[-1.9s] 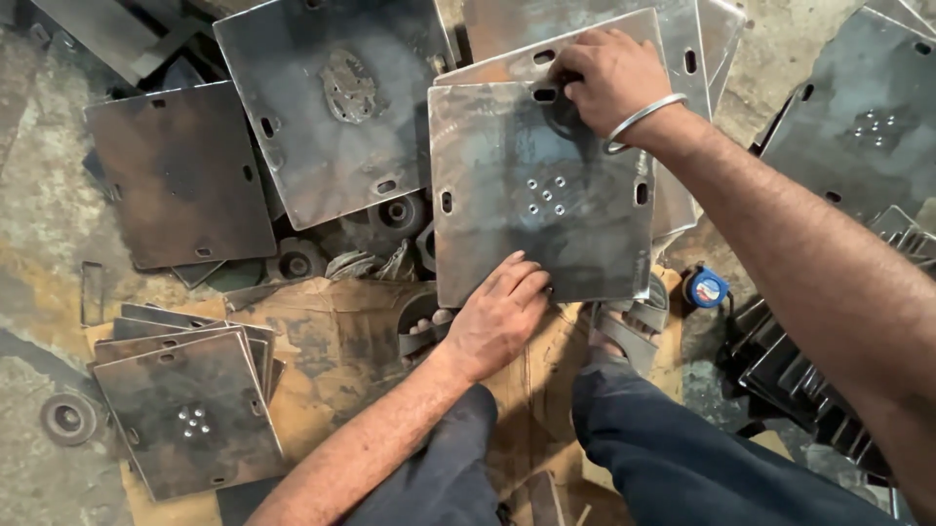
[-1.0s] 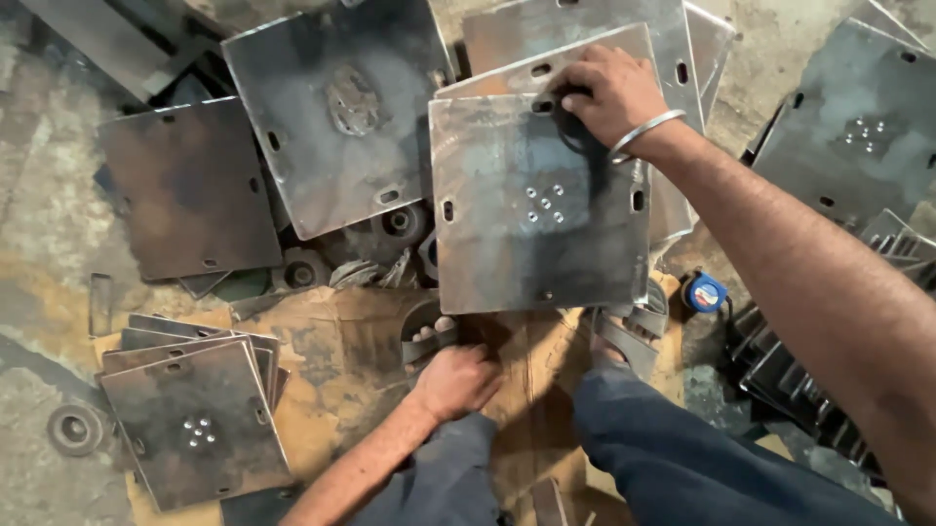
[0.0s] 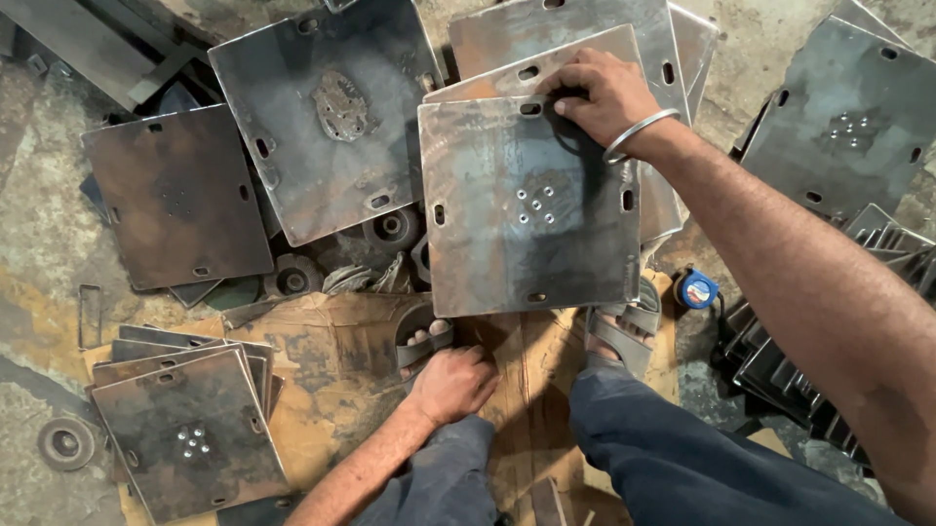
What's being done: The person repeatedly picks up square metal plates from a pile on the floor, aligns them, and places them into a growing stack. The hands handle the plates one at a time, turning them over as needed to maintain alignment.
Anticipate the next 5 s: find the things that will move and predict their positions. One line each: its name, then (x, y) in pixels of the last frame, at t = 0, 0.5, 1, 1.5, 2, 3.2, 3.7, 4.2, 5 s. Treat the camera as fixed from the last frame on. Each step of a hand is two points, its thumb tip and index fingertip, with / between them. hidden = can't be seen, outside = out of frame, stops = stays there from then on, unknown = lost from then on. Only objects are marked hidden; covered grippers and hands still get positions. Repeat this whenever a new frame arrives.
right hand: (558, 108)/(544, 89) (558, 107)/(545, 88) (561, 107)/(551, 85) (560, 107)/(549, 86) (558, 106)/(548, 82) (534, 105)/(541, 103) (532, 110)/(539, 104) (636, 214)/(647, 204) (605, 334)/(620, 329)

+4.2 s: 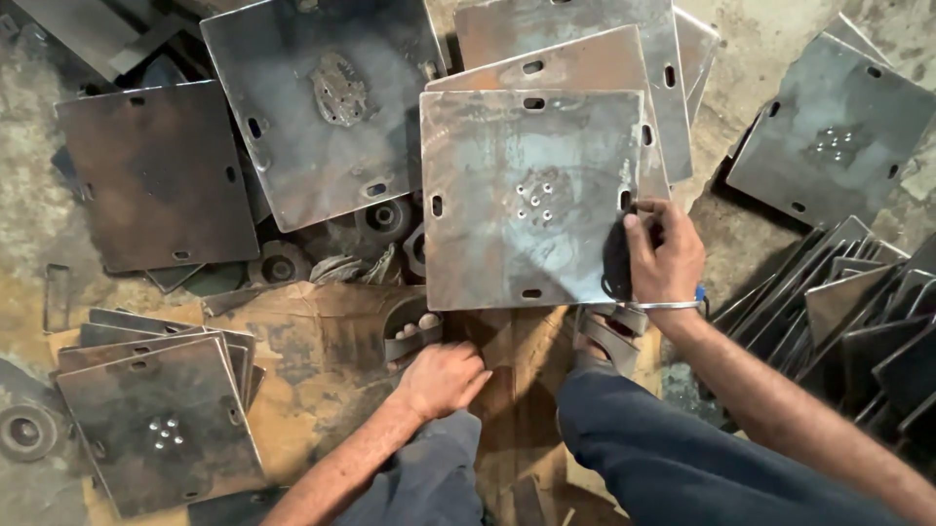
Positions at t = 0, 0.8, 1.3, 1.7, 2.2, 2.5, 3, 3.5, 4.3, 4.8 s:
right hand: (631, 216)/(642, 206) (594, 334)/(609, 330) (594, 333)/(602, 319) (594, 332)/(604, 320) (594, 332)/(611, 329) stops

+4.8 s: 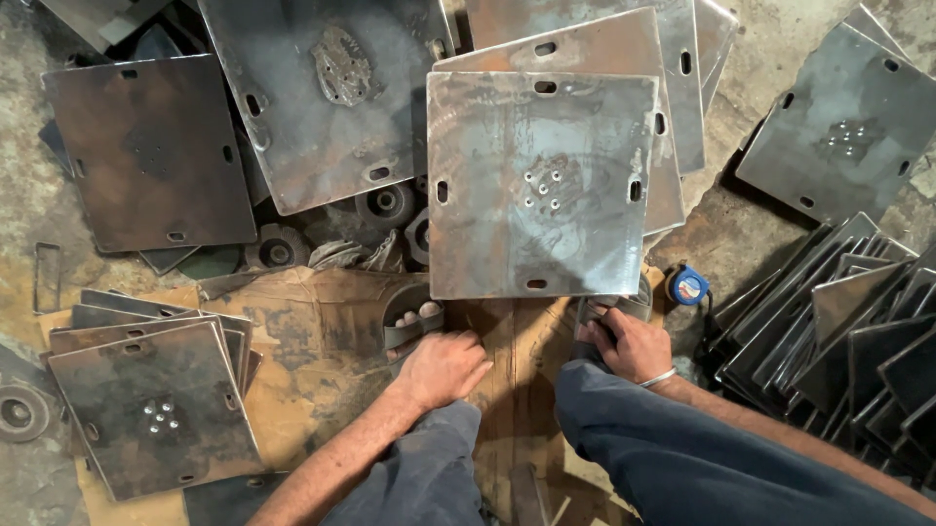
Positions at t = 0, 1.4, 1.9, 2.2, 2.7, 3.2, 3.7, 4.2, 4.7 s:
left hand: (489, 369)/(471, 366) (488, 368)/(470, 366) (489, 368)/(471, 366) (489, 368)/(470, 366) (488, 368)/(470, 367) (486, 370)/(468, 368) (483, 372)/(470, 367) (485, 371)/(473, 367) (432, 312)/(406, 275)
right hand: (591, 327)/(607, 324) (590, 328)/(603, 322) (591, 328)/(604, 322) (591, 328)/(604, 322) (589, 329)/(602, 321) (588, 331)/(603, 328) (586, 334)/(600, 332) (587, 334)/(603, 330) (643, 294)/(650, 266)

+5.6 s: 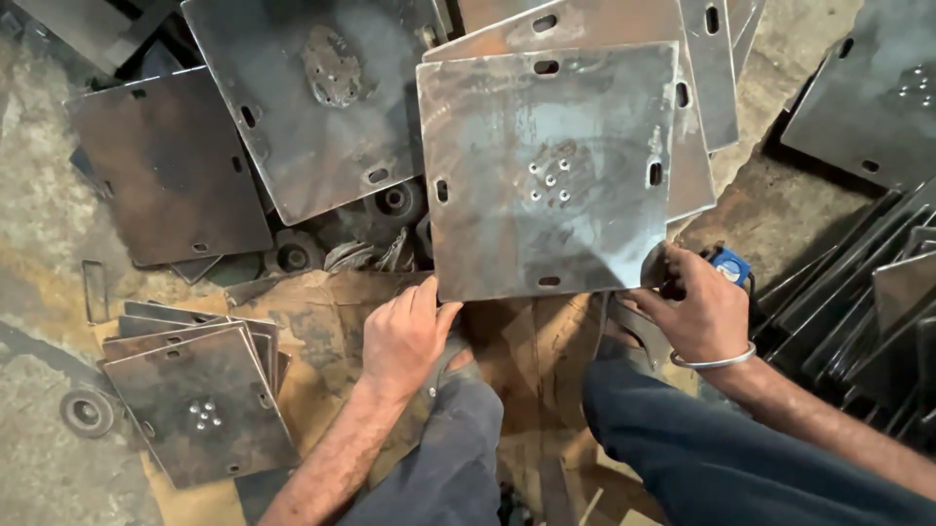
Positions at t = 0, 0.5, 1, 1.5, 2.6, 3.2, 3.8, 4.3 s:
left hand: (458, 307)/(434, 280) (458, 307)/(435, 279) (458, 308)/(437, 286) (456, 310)/(431, 307) (462, 307)/(434, 276) (462, 307)/(435, 279) stops
right hand: (627, 296)/(665, 252) (628, 292)/(663, 256) (626, 296)/(661, 258) (629, 294)/(662, 257) (623, 297)/(661, 246) (624, 297)/(659, 250) (625, 299)/(663, 250) (645, 240)/(676, 201)

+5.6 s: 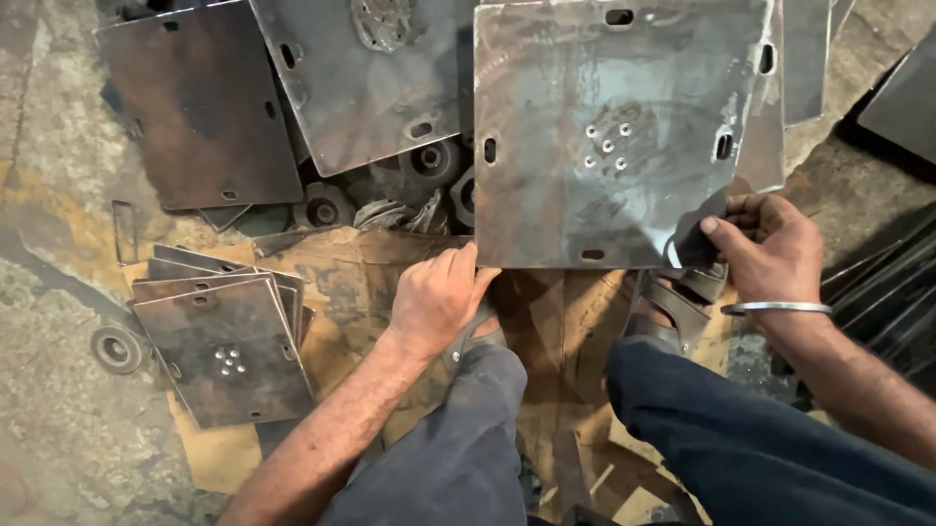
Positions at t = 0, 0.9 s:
left hand: (495, 275)/(475, 246) (487, 165)/(470, 134)
right hand: (708, 221)/(720, 208) (722, 160)/(743, 152)

